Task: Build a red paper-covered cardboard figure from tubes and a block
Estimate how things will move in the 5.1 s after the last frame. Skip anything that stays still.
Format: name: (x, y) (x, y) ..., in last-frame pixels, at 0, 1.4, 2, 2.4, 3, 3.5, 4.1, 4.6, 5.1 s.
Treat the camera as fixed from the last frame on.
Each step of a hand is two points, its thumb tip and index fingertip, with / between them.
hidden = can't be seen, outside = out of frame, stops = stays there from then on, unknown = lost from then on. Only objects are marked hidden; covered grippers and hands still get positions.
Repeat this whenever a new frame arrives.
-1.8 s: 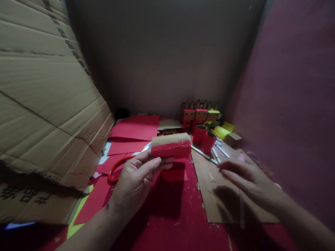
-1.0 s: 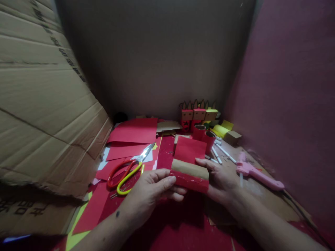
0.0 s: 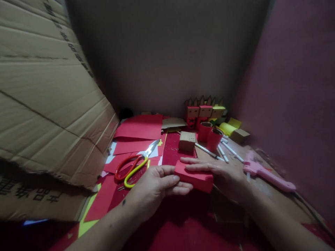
cardboard tube wrapped in red paper: (194, 176) (187, 162) (188, 162) (184, 163) (185, 163) (185, 165) (188, 165) (186, 166) (184, 166)
left hand: (185, 178)/(189, 173) (183, 169)/(183, 166) (183, 168)/(184, 171) (182, 168)/(182, 170) (183, 170)/(182, 167) (180, 167)/(181, 172) (186, 174)/(192, 168) (188, 174)/(189, 167) (187, 171)/(185, 174)
right hand: (207, 168)/(190, 169) (196, 166)/(188, 157) (195, 170)/(187, 160) (198, 175)/(188, 172) (195, 173)/(185, 162) (192, 168)/(185, 167) (192, 172)/(188, 163) (195, 179)/(186, 162) (191, 174)/(185, 166)

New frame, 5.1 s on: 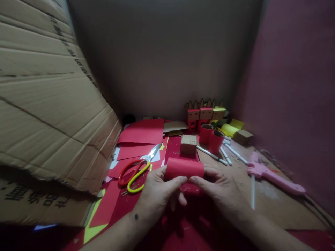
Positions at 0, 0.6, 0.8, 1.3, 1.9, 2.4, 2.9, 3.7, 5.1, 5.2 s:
cardboard tube wrapped in red paper: (185, 169) (191, 168) (189, 163) (198, 175) (205, 158) (211, 161) (211, 162) (222, 154) (220, 158) (219, 157)
left hand: (187, 175)/(186, 178) (188, 178)/(193, 175) (181, 169)/(183, 171) (181, 174)/(188, 167) (175, 177)/(179, 170) (178, 182)/(175, 180) (152, 164)/(155, 157) (157, 157)/(157, 159) (197, 145)/(187, 130) (195, 142)/(187, 130)
right hand: (191, 178)/(185, 170) (192, 176)/(189, 167) (201, 169)/(196, 160) (188, 192)/(192, 148) (198, 159)/(200, 145) (203, 160)/(202, 148) (207, 161)/(204, 148) (216, 155)/(215, 138) (214, 160)/(222, 134) (214, 160)/(221, 135)

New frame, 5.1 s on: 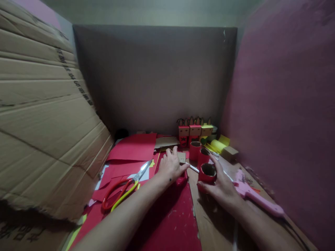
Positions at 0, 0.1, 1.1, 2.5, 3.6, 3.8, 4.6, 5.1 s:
small cardboard block: (181, 158) (180, 157) (170, 185) (174, 183) (173, 177) (174, 179) (175, 180) (182, 202)
left hand: (187, 164)/(177, 148) (185, 161)/(177, 148) (162, 178)/(166, 168) (164, 174)/(166, 169) (174, 198)/(172, 171) (176, 202)/(174, 173) (170, 195)/(168, 168) (160, 174)/(167, 171)
right hand: (201, 180)/(209, 154) (202, 181)/(208, 154) (179, 191)/(181, 168) (184, 175)/(167, 186) (176, 193)/(181, 165) (175, 196)/(180, 167) (177, 190)/(178, 165) (186, 177)/(179, 183)

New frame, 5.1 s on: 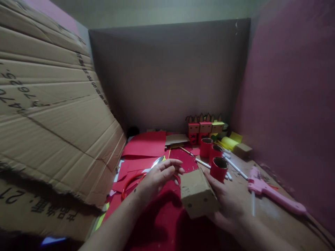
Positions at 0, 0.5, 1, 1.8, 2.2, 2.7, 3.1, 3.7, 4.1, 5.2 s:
small cardboard block: (198, 193) (189, 186) (185, 178) stops
left hand: (176, 166)/(181, 164) (185, 202)/(187, 165) (179, 198)/(178, 160) (130, 175)/(127, 170) (123, 161)/(123, 163) (130, 175)/(126, 170) (130, 176)/(125, 172) (126, 169)/(122, 167) (122, 166)/(119, 168) (134, 184)/(130, 185)
right hand: (201, 170)/(195, 175) (198, 172)/(190, 172) (197, 184)/(195, 168) (192, 208)/(193, 219) (195, 200)/(196, 213) (193, 195)/(196, 206) (191, 195)/(192, 204) (196, 196)/(197, 207) stops

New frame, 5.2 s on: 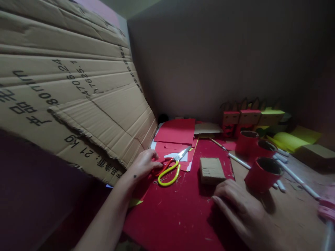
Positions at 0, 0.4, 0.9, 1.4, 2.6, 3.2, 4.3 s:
square red paper piece: hidden hidden hidden (179, 171) (206, 193) (205, 197) (201, 189)
long red paper rectangle: hidden hidden hidden (175, 175) (204, 200) (203, 208) (210, 233)
left hand: (161, 163)/(157, 163) (159, 167)/(159, 157) (158, 158)/(159, 164) (181, 173)/(180, 175) (200, 181)/(200, 178) (203, 178)/(201, 183) (208, 195)/(210, 179)
right hand: (222, 192)/(222, 204) (221, 194)/(220, 205) (219, 194)/(220, 206) (219, 193)/(215, 181) (216, 188)/(218, 185) (214, 192)/(213, 190) (212, 204)/(211, 200)

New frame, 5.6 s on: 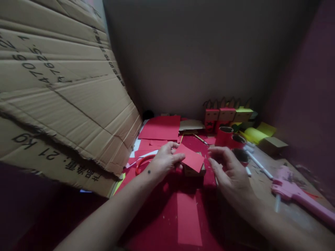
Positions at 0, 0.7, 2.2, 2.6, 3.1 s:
left hand: (187, 154)/(183, 150) (193, 153)/(195, 148) (192, 148)/(186, 154) (192, 148)/(185, 155) (191, 149)/(188, 152)
right hand: (210, 157)/(209, 151) (198, 169)/(200, 145) (198, 167)/(195, 158) stops

